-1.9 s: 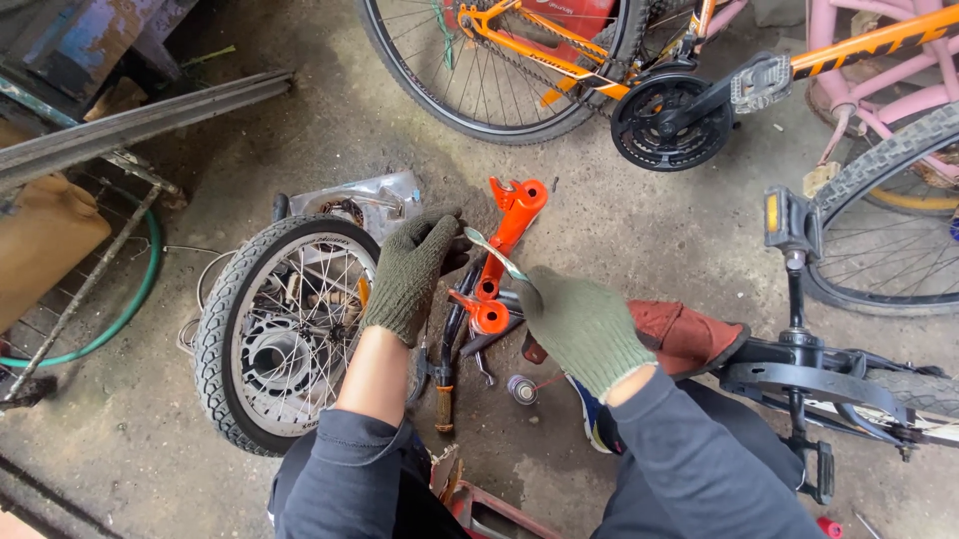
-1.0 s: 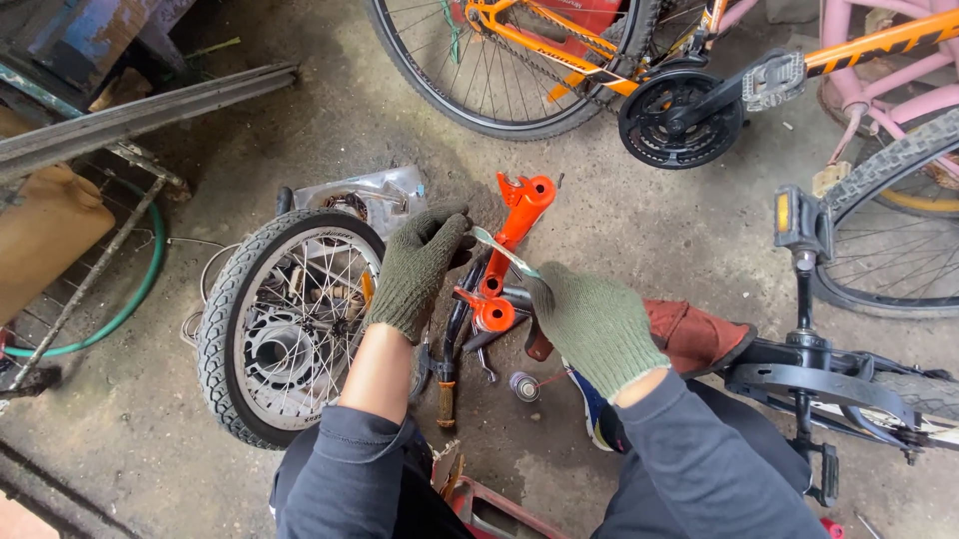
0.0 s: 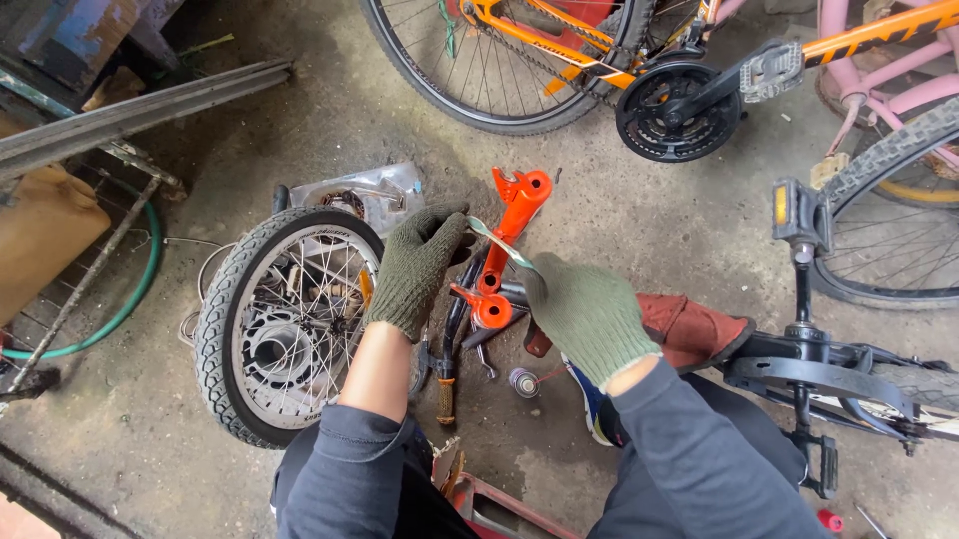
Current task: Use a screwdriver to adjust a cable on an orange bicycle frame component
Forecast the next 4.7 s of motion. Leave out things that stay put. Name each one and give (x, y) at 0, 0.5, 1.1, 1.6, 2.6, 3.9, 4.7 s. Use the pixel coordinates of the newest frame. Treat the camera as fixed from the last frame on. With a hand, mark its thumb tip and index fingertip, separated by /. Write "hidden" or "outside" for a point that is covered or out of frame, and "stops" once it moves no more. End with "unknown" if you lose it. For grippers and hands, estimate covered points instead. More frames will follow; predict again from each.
white and green toothbrush: (514, 255) (532, 272) (524, 264) (517, 260) (510, 261) (509, 256) (517, 257)
left hand: (463, 217)/(465, 204) (480, 223)/(477, 216) (483, 221)/(482, 225) (483, 215)/(479, 219) (475, 217)/(470, 209) (473, 213)/(473, 209) (477, 221)/(472, 203)
right hand: (507, 292)/(530, 298) (537, 314)/(553, 325) (514, 298)/(531, 311) (510, 285)/(529, 301) (510, 280)/(528, 297) (504, 347)/(514, 298) (536, 283)/(542, 274)

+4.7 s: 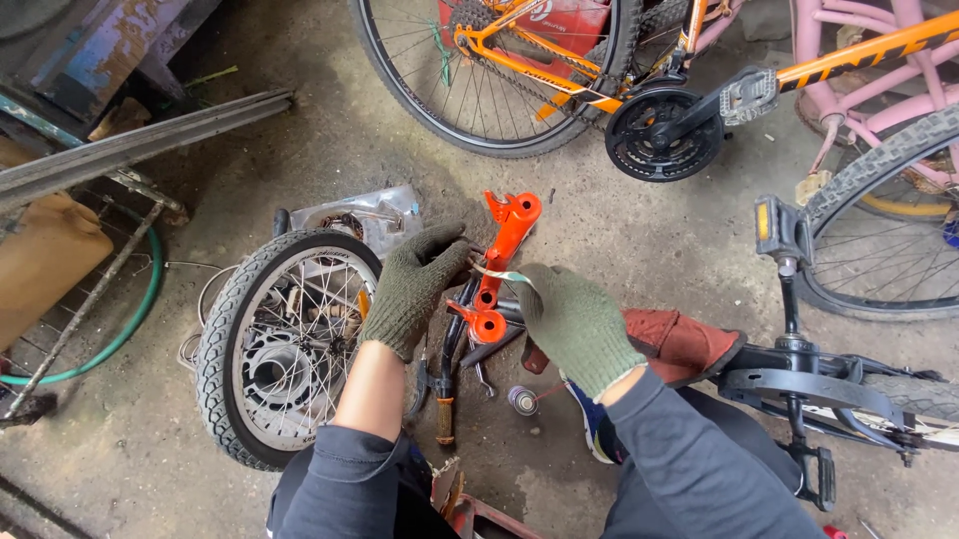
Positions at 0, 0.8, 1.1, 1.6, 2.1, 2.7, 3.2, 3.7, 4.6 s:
white and green toothbrush: (509, 275) (515, 275) (515, 275) (515, 275) (513, 273) (513, 278) (530, 284) (552, 275) (550, 275)
left hand: (470, 241)/(465, 224) (466, 246)/(471, 229) (465, 247)/(466, 228) (470, 247)/(472, 234) (471, 243)/(475, 236) (472, 244)/(477, 245) (477, 246)/(477, 245) (483, 244)/(483, 242) (485, 242)/(486, 244)
right hand: (528, 300)/(534, 292) (529, 378)/(537, 344) (517, 355)/(540, 309) (519, 342)/(539, 310) (508, 325)/(528, 306) (509, 337)/(518, 305) (544, 309)/(561, 287) (568, 305)/(583, 284) (569, 303)/(582, 285)

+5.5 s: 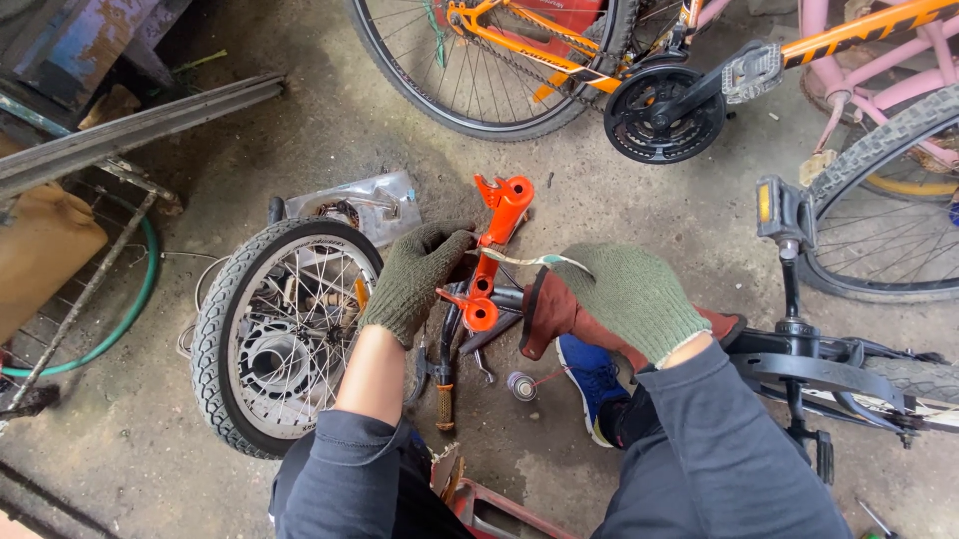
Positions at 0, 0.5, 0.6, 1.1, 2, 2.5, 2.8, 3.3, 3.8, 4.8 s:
white and green toothbrush: (539, 259) (539, 258) (540, 258) (536, 265) (527, 265) (530, 267) (523, 269) (518, 272) (511, 270) (502, 259)
left hand: (482, 225)/(483, 229) (484, 229)/(487, 230) (490, 237)/(487, 229) (503, 251)/(494, 230) (490, 242)/(483, 225) (486, 239)/(481, 225) (483, 237)/(479, 226) (474, 227)/(484, 224) (466, 231)/(474, 217) (470, 226)/(470, 214)
right hand: (560, 276)/(572, 260) (556, 272)/(566, 257) (557, 272)/(567, 258) (552, 270)/(562, 258) (544, 280)/(552, 270) (538, 294)/(546, 285) (538, 283)/(534, 276) (523, 294)/(522, 285) (516, 313)/(517, 301) (505, 299)/(508, 269)

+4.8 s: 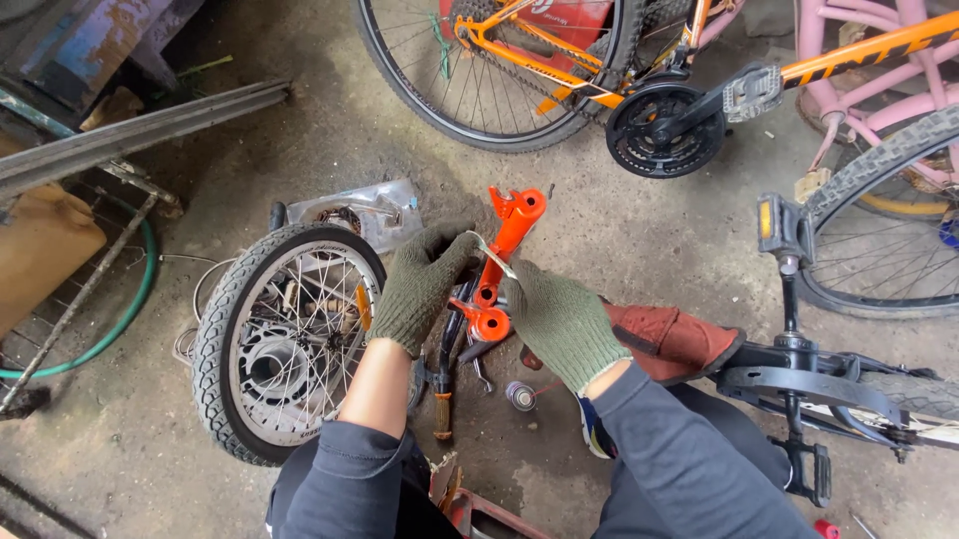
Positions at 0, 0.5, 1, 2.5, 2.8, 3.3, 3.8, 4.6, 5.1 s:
white and green toothbrush: (506, 268) (505, 269) (508, 269) (501, 265) (501, 263) (510, 276) (516, 275) (508, 287) (510, 292)
left hand: (478, 235)/(477, 223) (476, 236)/(475, 231) (469, 229)/(470, 225) (451, 240)/(458, 222) (476, 241)/(478, 228) (485, 254)/(491, 237) (484, 253)/(491, 239) (492, 243)/(491, 220) (474, 253)/(470, 225)
right hand: (508, 307)/(511, 277) (512, 294)/(523, 279) (525, 285)/(539, 292) (504, 312)/(520, 280) (504, 318)/(520, 277) (510, 326)/(518, 261) (516, 345)/(513, 280) (506, 297)/(503, 277) (517, 304)/(518, 324)

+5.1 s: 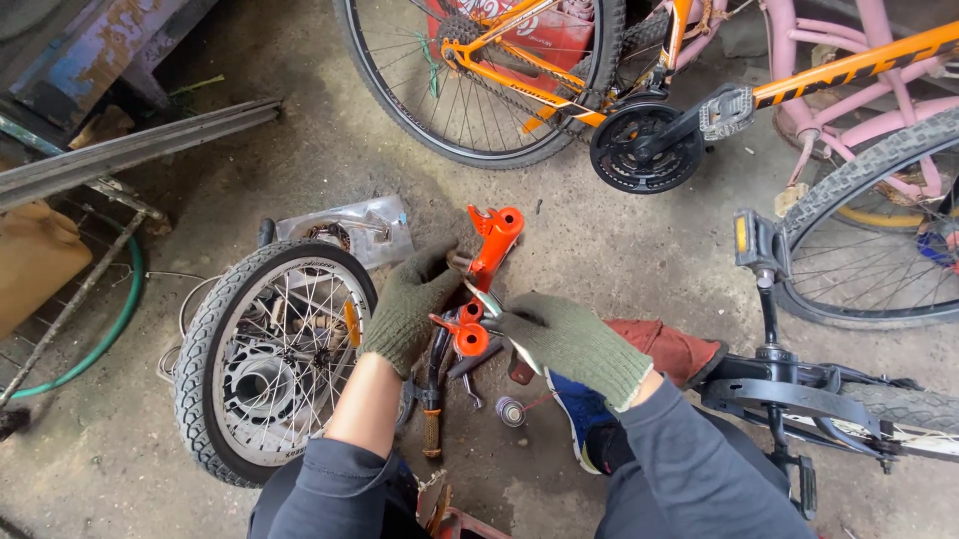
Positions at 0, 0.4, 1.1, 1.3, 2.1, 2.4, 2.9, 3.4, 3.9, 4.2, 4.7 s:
white and green toothbrush: (494, 310) (494, 306) (502, 291) (502, 294) (514, 298) (523, 295) (520, 300) (513, 296) (506, 291) (499, 289) (498, 288)
left hand: (459, 271)/(456, 243) (473, 265)/(472, 239) (463, 254)/(462, 244) (467, 253)/(467, 244) (465, 253)/(467, 244) (471, 256)/(476, 245) (471, 260)/(485, 255) (466, 251)/(473, 254) (466, 251)/(472, 249) (469, 251)/(470, 247) (460, 250)/(461, 240)
right hand: (501, 321)/(502, 341) (489, 328)/(490, 327) (501, 304)/(504, 312) (508, 320)/(509, 318) (525, 318)/(521, 308) (530, 311)/(526, 305) (524, 312)/(518, 312) (532, 325)/(520, 331) (506, 321)/(511, 315) (491, 363)/(503, 312) (487, 357)/(502, 311)

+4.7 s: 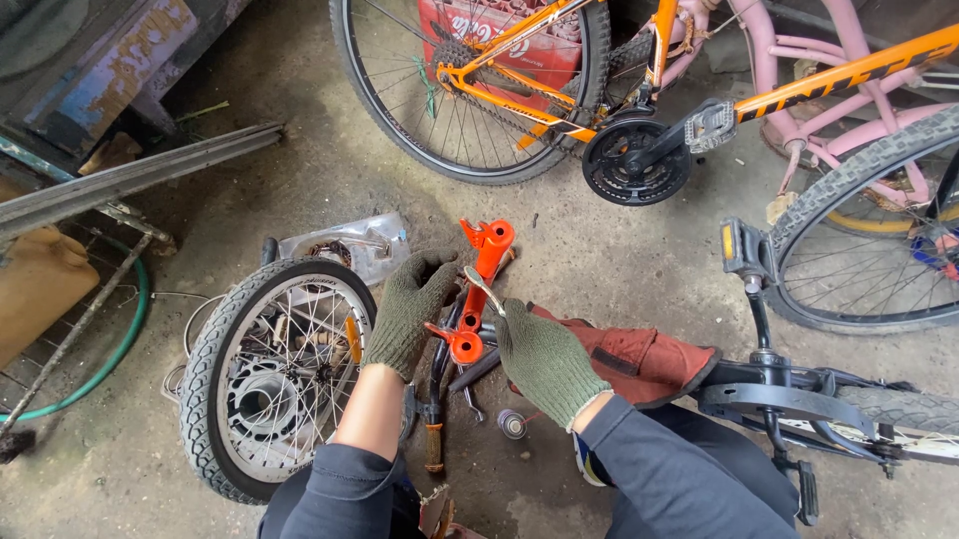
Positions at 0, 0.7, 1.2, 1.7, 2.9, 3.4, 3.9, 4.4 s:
white and green toothbrush: (494, 301) (500, 302) (493, 296) (489, 290) (487, 287) (482, 282) (480, 283) (480, 292)
left hand: (455, 264)/(456, 254) (457, 263)/(467, 276) (465, 273)/(469, 272) (418, 246)/(411, 217) (445, 267)/(449, 241) (440, 266)/(446, 243) (442, 262)/(449, 240) (457, 257)/(456, 252)
right hand: (485, 369)/(498, 323) (486, 361)/(503, 323) (473, 353)/(492, 323) (470, 340)/(493, 317) (469, 325)/(498, 321) (460, 312)/(491, 318) (458, 300)/(492, 316) (464, 318)/(486, 302)

